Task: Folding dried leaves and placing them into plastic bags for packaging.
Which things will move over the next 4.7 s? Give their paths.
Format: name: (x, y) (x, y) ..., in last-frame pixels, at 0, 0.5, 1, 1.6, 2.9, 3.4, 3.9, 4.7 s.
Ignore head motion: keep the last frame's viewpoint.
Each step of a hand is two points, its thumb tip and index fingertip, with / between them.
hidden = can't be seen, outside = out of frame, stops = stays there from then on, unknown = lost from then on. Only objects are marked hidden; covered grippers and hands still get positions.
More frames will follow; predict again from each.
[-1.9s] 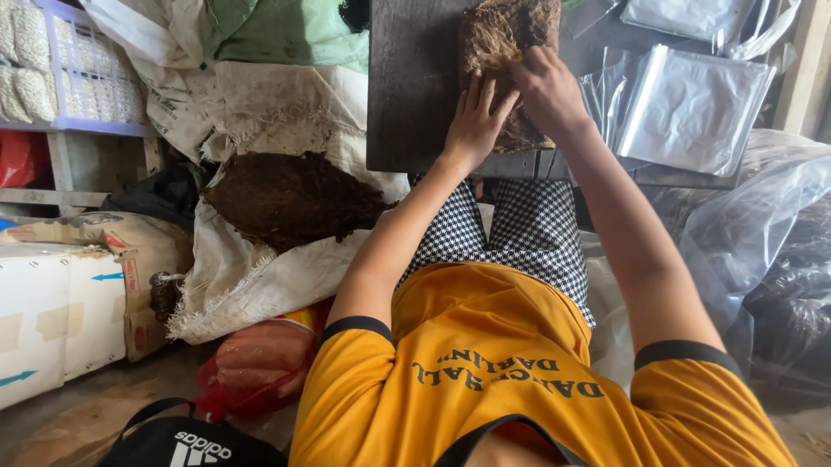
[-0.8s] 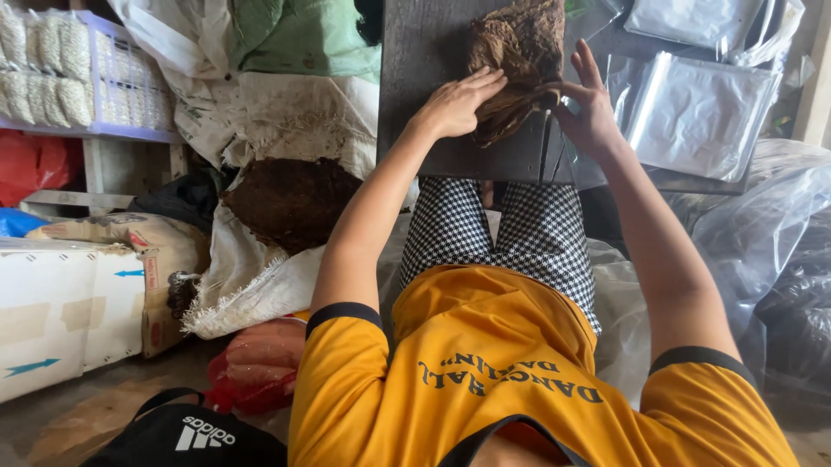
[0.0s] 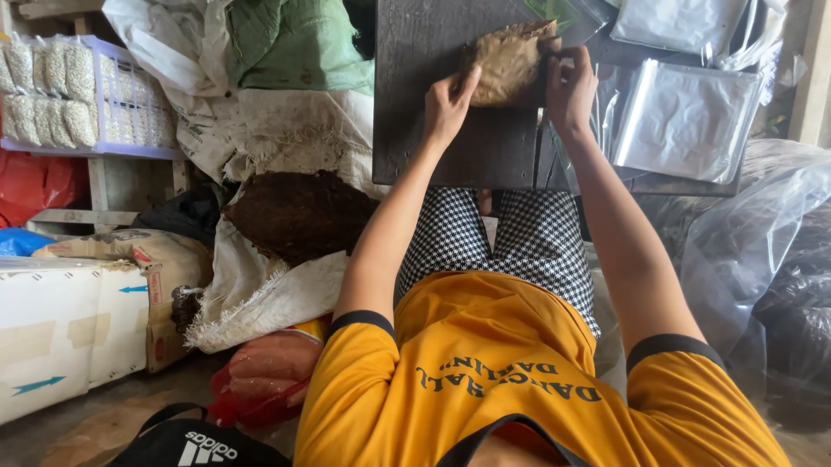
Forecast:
folded dried leaf bundle: (509, 67) (505, 81) (506, 78) (505, 90) (469, 112) (437, 93) (442, 83) (439, 91)
stack of narrow clear plastic bags: (600, 123) (600, 123) (600, 123) (600, 123) (600, 123) (600, 123) (600, 123) (602, 86)
left hand: (477, 75)/(457, 102) (472, 108)/(481, 100) (480, 120)/(477, 92) (472, 95)/(468, 102) (479, 142)/(480, 103) (463, 109)/(463, 70) (483, 105)/(478, 61) (542, 126)/(535, 105)
right hand: (555, 59)/(561, 56) (552, 96)/(533, 92) (526, 115)/(536, 89) (499, 89)/(519, 84) (464, 89)/(465, 84) (655, 157)/(676, 135) (683, 133)/(691, 132) (542, 141)/(549, 133)

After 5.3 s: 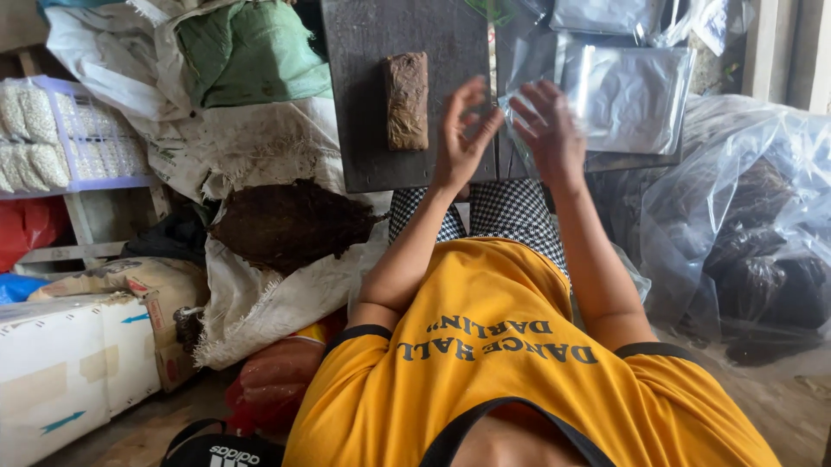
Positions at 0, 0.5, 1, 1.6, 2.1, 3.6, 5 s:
single clear plastic bag: (522, 91) (500, 104) (487, 77) (485, 167) (484, 176) (481, 169) (469, 172)
left hand: (498, 116)/(483, 86) (469, 102)/(470, 95) (449, 95)/(456, 111) (473, 127)/(470, 136) (474, 138)/(470, 150) (470, 148)/(471, 165) (473, 152)/(472, 151)
right hand: (549, 102)/(537, 87) (566, 101)/(549, 84) (631, 87)/(658, 71) (475, 125)/(476, 128) (483, 128)/(484, 132) (479, 145)/(476, 142) (465, 161)/(472, 158)

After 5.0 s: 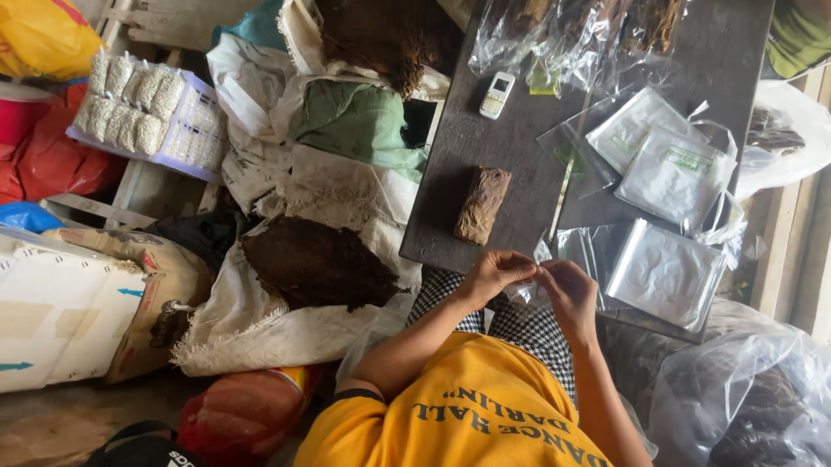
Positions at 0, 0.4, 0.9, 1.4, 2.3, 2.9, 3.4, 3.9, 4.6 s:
single clear plastic bag: (530, 280) (544, 271) (553, 236) (558, 250) (603, 276) (595, 243) (640, 298) (625, 297) (583, 215)
left hand: (537, 265)/(536, 264) (522, 249)/(521, 254) (522, 231)/(520, 235) (588, 307)/(595, 303) (563, 285)/(607, 265) (598, 321)/(644, 313) (614, 397)/(662, 415) (575, 250)/(580, 231) (567, 145)/(569, 133)
right hand: (532, 269)/(536, 270) (574, 266)/(571, 271) (567, 283)/(596, 272) (606, 275)/(612, 270) (609, 312)/(617, 303) (601, 267)/(598, 241) (669, 242)/(668, 219) (602, 261)/(585, 239) (593, 303)/(586, 292)

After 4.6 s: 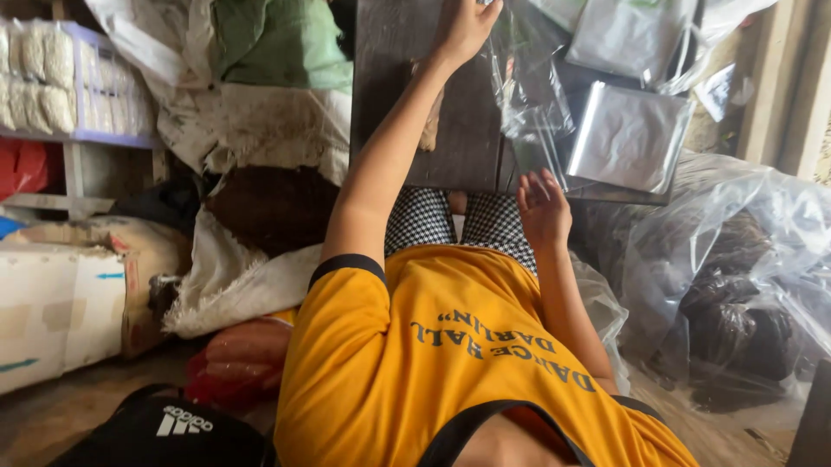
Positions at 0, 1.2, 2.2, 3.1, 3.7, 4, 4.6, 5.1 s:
folded dried leaf bundle: (430, 114) (425, 121) (422, 157) (362, 128) (372, 141) (378, 143) (374, 153) (394, 126)
single clear plastic bag: (526, 84) (490, 74) (465, 68) (432, 73) (433, 69) (421, 65) (408, 79) (407, 90)
left hand: outside (411, 155)/(408, 138) (393, 177)/(392, 145) (353, 165)/(360, 136) (363, 169)/(365, 147) (367, 171)/(377, 152) (386, 165)/(382, 136) (380, 146)/(382, 145)
right hand: (547, 180)/(542, 171) (424, 121)/(426, 96) (456, 132)/(450, 126) (436, 134)/(426, 141) (432, 132)/(414, 95) (421, 134)/(390, 93) (415, 160)/(381, 123) (397, 181)/(357, 146)

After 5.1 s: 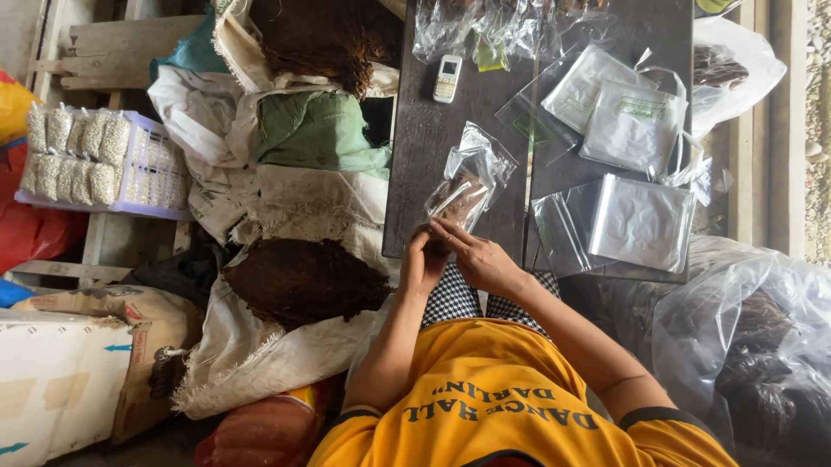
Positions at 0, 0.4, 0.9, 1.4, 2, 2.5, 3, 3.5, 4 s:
folded dried leaf bundle: (454, 208) (460, 192) (521, 210) (528, 208) (565, 183) (468, 191) (448, 191) (568, 154) (536, 189)
single clear plastic bag: (470, 179) (450, 211) (512, 223) (518, 225) (554, 189) (471, 208) (454, 206) (553, 175) (527, 209)
left hand: (440, 224)/(441, 224) (451, 234)/(454, 231) (503, 256)/(501, 236) (511, 251)/(509, 215) (462, 252)/(444, 222) (468, 234)/(466, 219) (453, 233)/(445, 208) (473, 271)/(477, 254) (450, 260)/(481, 231)
right hand: (460, 257)/(428, 225) (428, 312)/(400, 297) (576, 185)/(551, 193) (532, 204)/(531, 196) (547, 202)/(551, 195) (788, 221)/(825, 208) (470, 214)/(508, 135) (529, 159)/(543, 141) (513, 189)/(516, 194)

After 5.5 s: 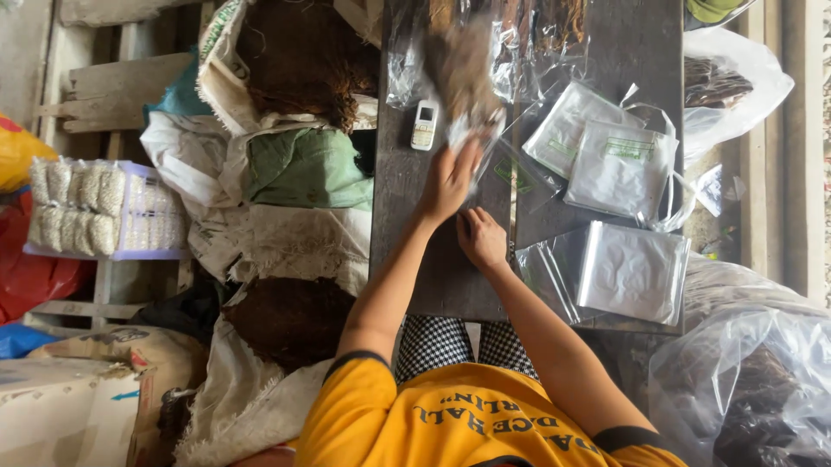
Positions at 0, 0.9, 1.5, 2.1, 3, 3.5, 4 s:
folded dried leaf bundle: (461, 71) (429, 38) hidden hidden hidden hidden hidden
single clear plastic bag: (465, 91) (423, 56) hidden hidden hidden hidden hidden
large dark dried leaf: (288, 322) (288, 322) (288, 322) (308, 337) (281, 344) (294, 340) (288, 335)
left hand: (477, 145)/(484, 163) (463, 150)/(464, 139) (337, 336)/(332, 329) (355, 350)/(351, 353) (306, 367)/(298, 375) (309, 348)/(316, 342) (293, 352)/(300, 330)
right hand: (459, 219)/(466, 220) (465, 220)/(469, 219) (435, 233)/(433, 225) (349, 293)/(344, 293) stops

